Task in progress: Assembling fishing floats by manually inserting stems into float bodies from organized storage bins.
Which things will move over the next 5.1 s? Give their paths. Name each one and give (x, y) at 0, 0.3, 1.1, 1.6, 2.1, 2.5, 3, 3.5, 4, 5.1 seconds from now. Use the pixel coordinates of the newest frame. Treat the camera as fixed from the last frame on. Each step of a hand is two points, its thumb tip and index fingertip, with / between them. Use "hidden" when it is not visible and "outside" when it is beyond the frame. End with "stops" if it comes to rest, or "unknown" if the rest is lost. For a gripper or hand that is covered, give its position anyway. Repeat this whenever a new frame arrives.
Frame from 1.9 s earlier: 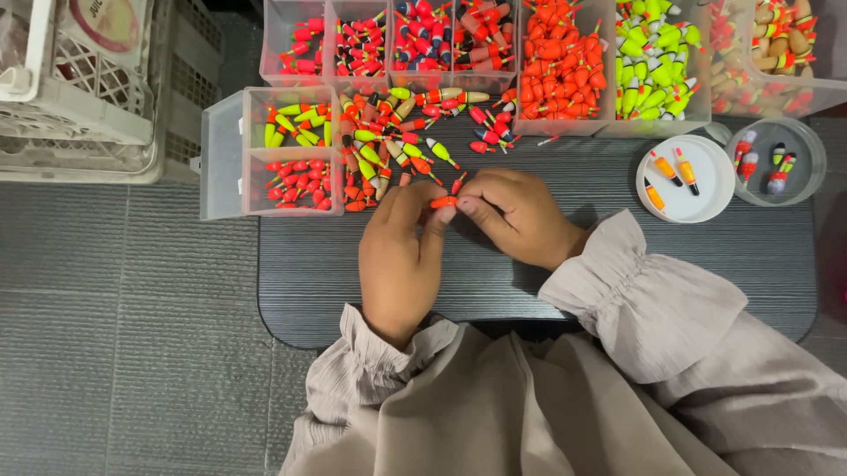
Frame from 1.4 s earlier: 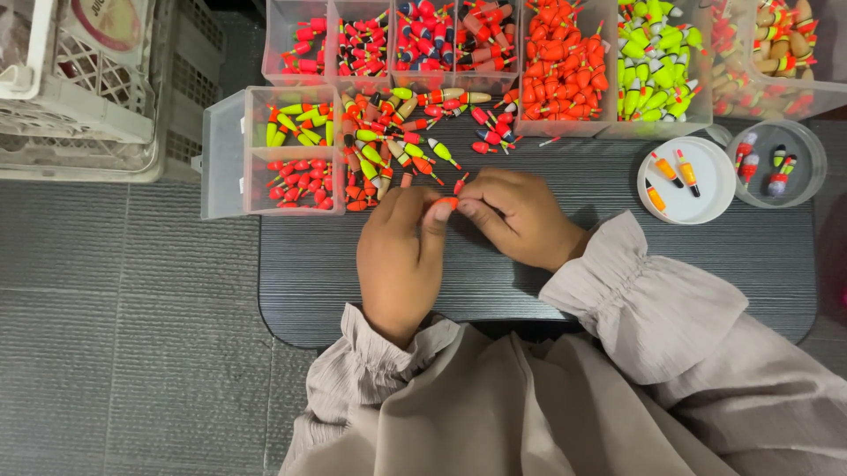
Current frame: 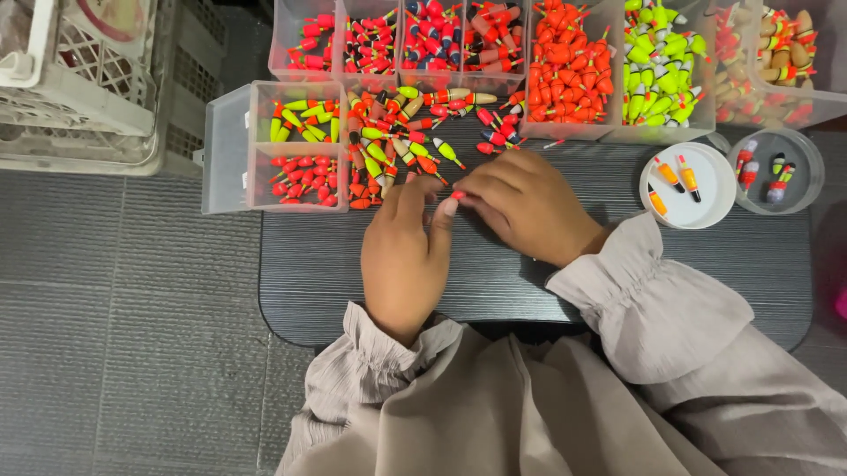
small red float: (458, 196) (460, 202) (460, 208) (460, 211) (461, 206) (462, 207) (455, 204) (456, 203) (434, 201) hidden
yellow and white float: (446, 151) (446, 151) (446, 151) (446, 151) (446, 151) (446, 151) (446, 151) (446, 151) (446, 151) (464, 160)
left hand: (448, 202)/(437, 186) (453, 203)/(453, 204) (463, 205)/(455, 200) (453, 200)/(447, 205) (457, 202)/(453, 204) (455, 202)/(451, 204) (460, 202)/(455, 200) (459, 205)/(458, 198) (434, 203)/(436, 198) (479, 172)/(462, 149)
right hand: (462, 196)/(458, 186) (460, 207)/(453, 195) (466, 211)/(466, 208) (467, 214)/(464, 209) (470, 209)/(462, 198) (468, 212)/(460, 200) (468, 208)/(460, 195) (470, 204)/(462, 194) (462, 202)/(456, 197) (484, 170)/(474, 168)

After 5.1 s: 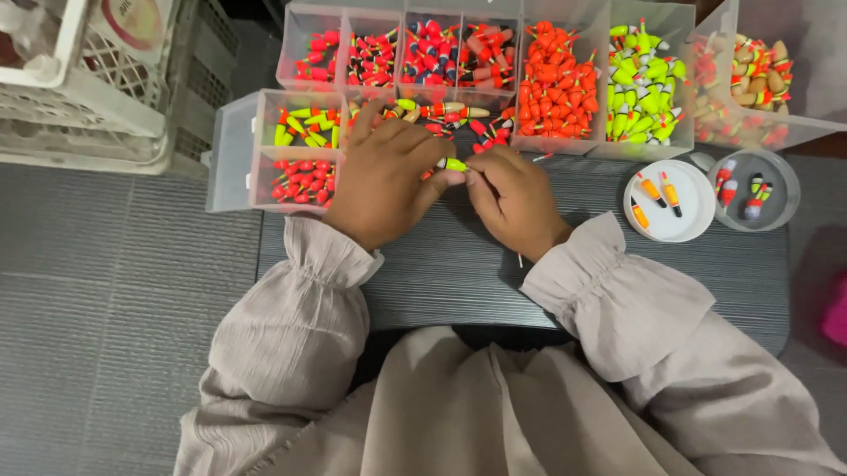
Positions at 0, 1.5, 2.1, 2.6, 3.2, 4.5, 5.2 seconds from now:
yellow and white float: (453, 164) (459, 159) (460, 161) (471, 150) hidden hidden hidden
orange float with thin stem: hidden hidden hidden hidden (440, 165) (461, 167) (457, 168)
left hand: (466, 175)/(451, 153) (466, 167)/(461, 142) (464, 166)/(459, 147) (450, 168)/(451, 128) (437, 171)/(435, 156) (469, 174)/(460, 156) (459, 172)/(455, 159)
right hand: (471, 173)/(462, 172) (475, 169)/(468, 168) (477, 168)/(470, 170) (486, 163)/(485, 161) (655, 76)/(645, 84) (479, 173)/(471, 167) (475, 174)/(473, 175)

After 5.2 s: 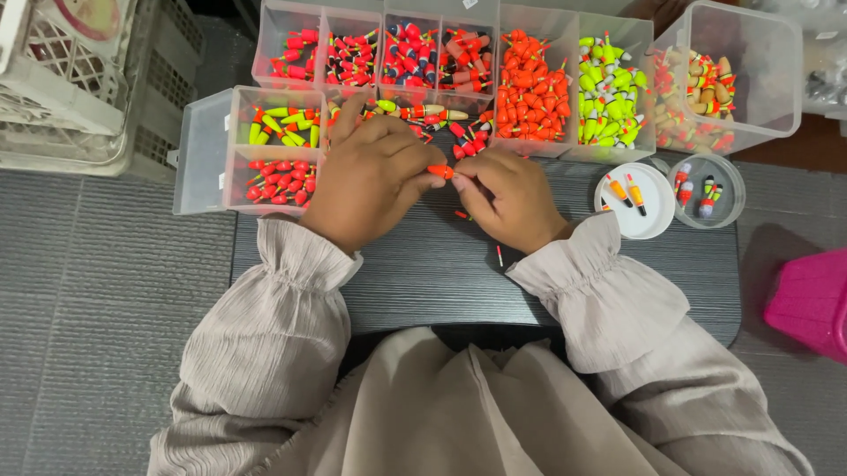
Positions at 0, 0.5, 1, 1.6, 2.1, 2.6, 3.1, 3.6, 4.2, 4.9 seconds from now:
left hand: (443, 175)/(438, 162) (451, 180)/(438, 158) (441, 170)/(436, 163) (445, 169)/(439, 156) (441, 173)/(438, 159) (404, 173)/(404, 157) (446, 175)/(445, 143) (439, 176)/(438, 165) (445, 171)/(440, 153) (452, 178)/(446, 158)
right hand: (457, 176)/(455, 177) (457, 176)/(456, 177) (458, 174)/(456, 177) (458, 174)/(458, 172) (456, 173)/(454, 170) (551, 115)/(545, 116) (468, 166)/(468, 139) (459, 170)/(455, 158) stops

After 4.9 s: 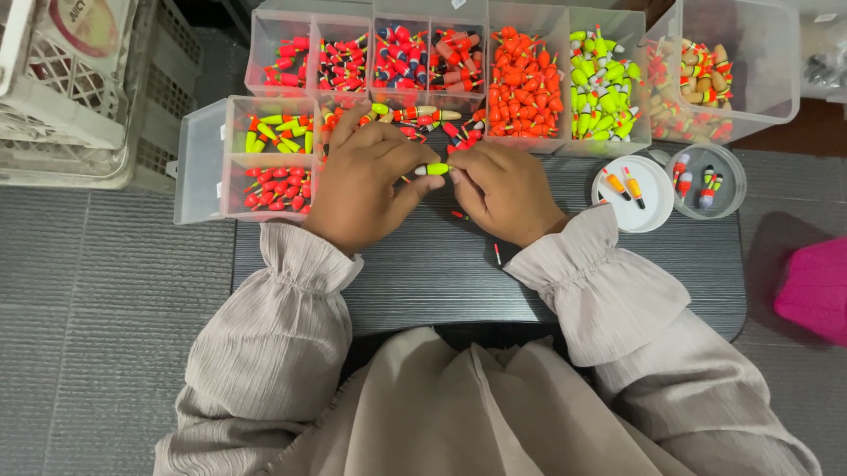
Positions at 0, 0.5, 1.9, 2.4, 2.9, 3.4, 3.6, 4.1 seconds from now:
yellow and white float: (433, 169) (437, 169) (436, 167) (435, 165) (489, 107) hidden hidden hidden
left hand: (443, 178)/(435, 159) (438, 171)/(435, 159) (442, 174)/(438, 155) (430, 168)/(432, 152) (413, 199)/(387, 153) (410, 184)/(387, 183) (432, 171)/(431, 161) (433, 166)/(434, 167)
right hand: (456, 170)/(445, 160) (454, 173)/(445, 164) (452, 173)/(447, 168) (454, 171)/(453, 171) (504, 132)/(499, 140) (555, 100)/(555, 113) (444, 198)/(460, 169) (458, 180)/(453, 166)

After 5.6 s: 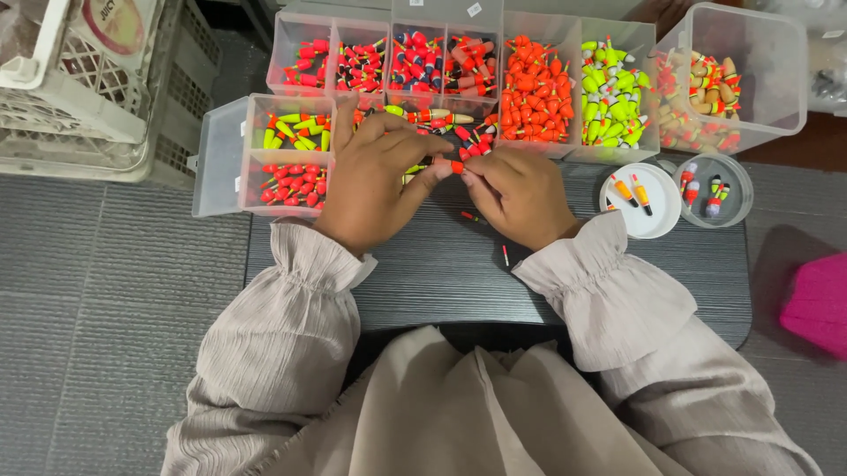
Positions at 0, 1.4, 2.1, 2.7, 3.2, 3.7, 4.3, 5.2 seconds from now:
beige float with red band: hidden hidden (425, 154) (442, 145) (439, 150) (440, 151) (437, 151) (444, 153)
left hand: (450, 168)/(447, 152) (439, 176)/(418, 131) (426, 160)/(418, 144) (424, 151)/(423, 145) (420, 144)/(420, 149) (420, 145)/(420, 148) (418, 143)/(417, 145) (426, 145)/(424, 149)
right hand: (467, 174)/(460, 164) (463, 170)/(465, 167) (437, 164)/(433, 144) (447, 146)/(446, 129) (445, 158)/(447, 143) (444, 161)/(446, 140) (443, 159)/(445, 143) (443, 165)/(449, 135)

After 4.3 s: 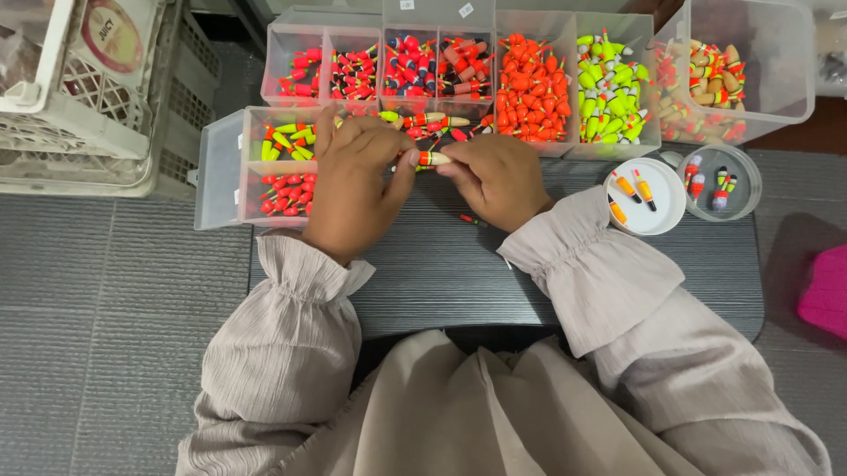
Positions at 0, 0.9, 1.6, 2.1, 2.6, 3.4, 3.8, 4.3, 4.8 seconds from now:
beige float with red band: (433, 159) (440, 161) (531, 98) hidden hidden hidden hidden hidden hidden
clear plastic tub of beige floats: (735, 70) (735, 70) (735, 70) (735, 70) (735, 70) (726, 68) (730, 63) (727, 62) (703, 78)
left hand: (414, 152)/(412, 154) (421, 153)/(419, 157) (416, 152)/(402, 146) (408, 177)/(403, 163) (424, 163)/(419, 149) (424, 163)/(414, 150) (415, 164)/(404, 150) (416, 167)/(408, 156) (434, 188)/(429, 173)
right hand: (440, 166)/(441, 149) (440, 172)/(444, 142) (528, 117)/(538, 98) (607, 69)/(613, 63) (444, 169)/(441, 155) (639, 87)/(636, 96) (648, 55)/(642, 70) (642, 85)/(661, 89) (718, 47)/(724, 64)

